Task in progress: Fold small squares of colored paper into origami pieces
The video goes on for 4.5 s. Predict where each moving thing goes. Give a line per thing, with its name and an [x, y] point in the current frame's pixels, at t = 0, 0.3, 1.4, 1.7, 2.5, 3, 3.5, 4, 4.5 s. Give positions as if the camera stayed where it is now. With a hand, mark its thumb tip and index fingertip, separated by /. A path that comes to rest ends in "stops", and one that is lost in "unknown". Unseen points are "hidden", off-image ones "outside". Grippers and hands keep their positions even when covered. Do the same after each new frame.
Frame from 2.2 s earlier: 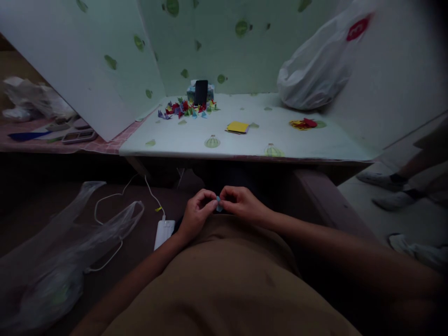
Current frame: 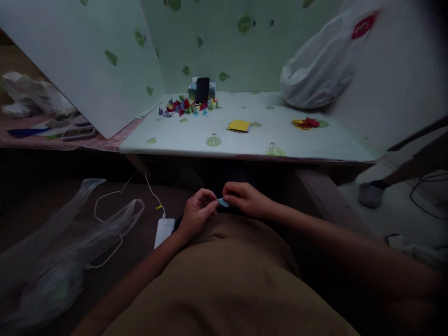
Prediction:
light blue folded paper: [223, 203] [224, 204] [224, 203] [224, 204] [220, 197] [219, 200] [217, 199] [216, 199] [214, 206]
right hand: [225, 199]/[227, 203] [225, 201]/[229, 204] [223, 200]/[227, 203] [223, 201]/[227, 204] [220, 195]/[224, 198] [220, 195]/[222, 205] [219, 200]/[220, 202] [221, 200]/[221, 201] [217, 205]/[219, 210]

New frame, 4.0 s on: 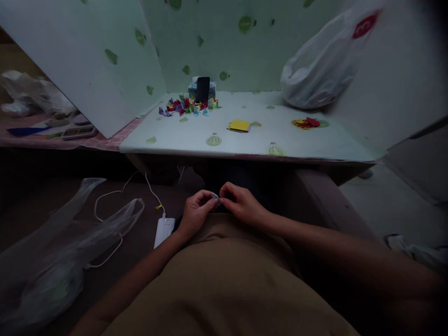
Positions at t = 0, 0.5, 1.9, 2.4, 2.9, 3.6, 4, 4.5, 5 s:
light blue folded paper: [216, 199] [215, 205] [232, 182] [234, 177] [233, 163] [224, 147] [226, 160] [225, 162] [234, 171]
right hand: [221, 200]/[221, 201] [217, 205]/[219, 209] [233, 172]/[237, 182] [235, 167]/[241, 176] [233, 156]/[238, 164] [226, 153]/[232, 163] [228, 159]/[233, 168] [228, 160]/[237, 170] [230, 158]/[242, 170]

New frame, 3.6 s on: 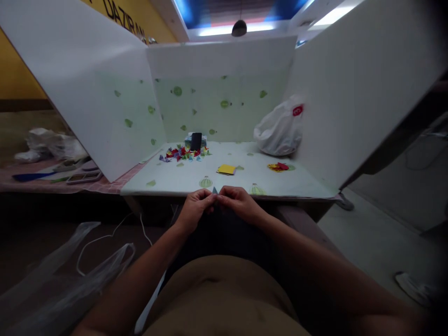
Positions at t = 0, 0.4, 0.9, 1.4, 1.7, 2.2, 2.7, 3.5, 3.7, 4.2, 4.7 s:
light blue folded paper: [215, 192] [217, 203] [216, 204] [224, 211] [221, 203] [222, 181] [230, 193] [241, 161] [234, 154] [237, 158] [236, 157]
left hand: [219, 194]/[216, 201] [219, 191]/[217, 199] [216, 193]/[216, 203] [223, 206]/[223, 212] [221, 198]/[218, 206] [216, 181]/[213, 190] [179, 227]/[178, 231] [210, 162]/[209, 167] [216, 164]/[215, 168] stops
right hand: [216, 198]/[222, 205] [218, 202]/[223, 209] [218, 203]/[226, 211] [220, 201]/[231, 210] [219, 194]/[229, 203] [223, 175]/[229, 185] [231, 187]/[236, 198] [240, 155]/[244, 163] [235, 150]/[239, 157] [239, 158]/[238, 160] [238, 155]/[240, 160]

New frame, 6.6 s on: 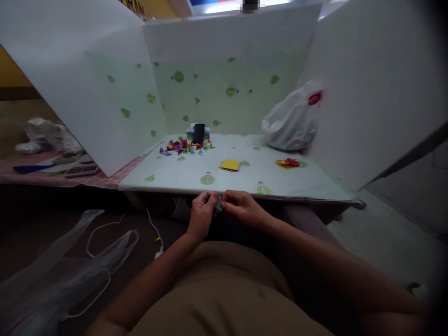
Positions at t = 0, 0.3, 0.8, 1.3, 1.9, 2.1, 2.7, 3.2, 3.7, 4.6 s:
light blue folded paper: [218, 203] [218, 207] [227, 213] [228, 214] [223, 205] [222, 216] [225, 205] [221, 202] [218, 202] [217, 205]
left hand: [220, 194]/[218, 203] [220, 195]/[217, 205] [228, 206]/[226, 215] [229, 209]/[227, 219] [225, 206]/[223, 214] [224, 205]/[221, 213] [225, 208]/[222, 220] [225, 206]/[221, 213] [219, 203]/[217, 205] [217, 206]/[218, 206]
right hand: [221, 205]/[226, 210] [221, 206]/[224, 212] [223, 201]/[232, 210] [223, 202]/[231, 212] [225, 213]/[232, 220] [224, 214]/[230, 221] [224, 206]/[231, 216] [224, 203]/[228, 212] [225, 204]/[226, 206] [221, 205]/[220, 204]

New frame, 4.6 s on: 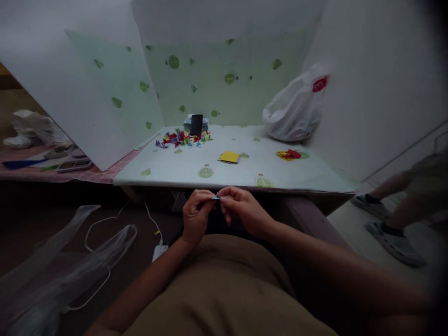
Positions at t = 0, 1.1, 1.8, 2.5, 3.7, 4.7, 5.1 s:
right hand: [219, 199]/[219, 198] [218, 202]/[220, 200] [220, 198]/[223, 203] [217, 206]/[219, 209] stops

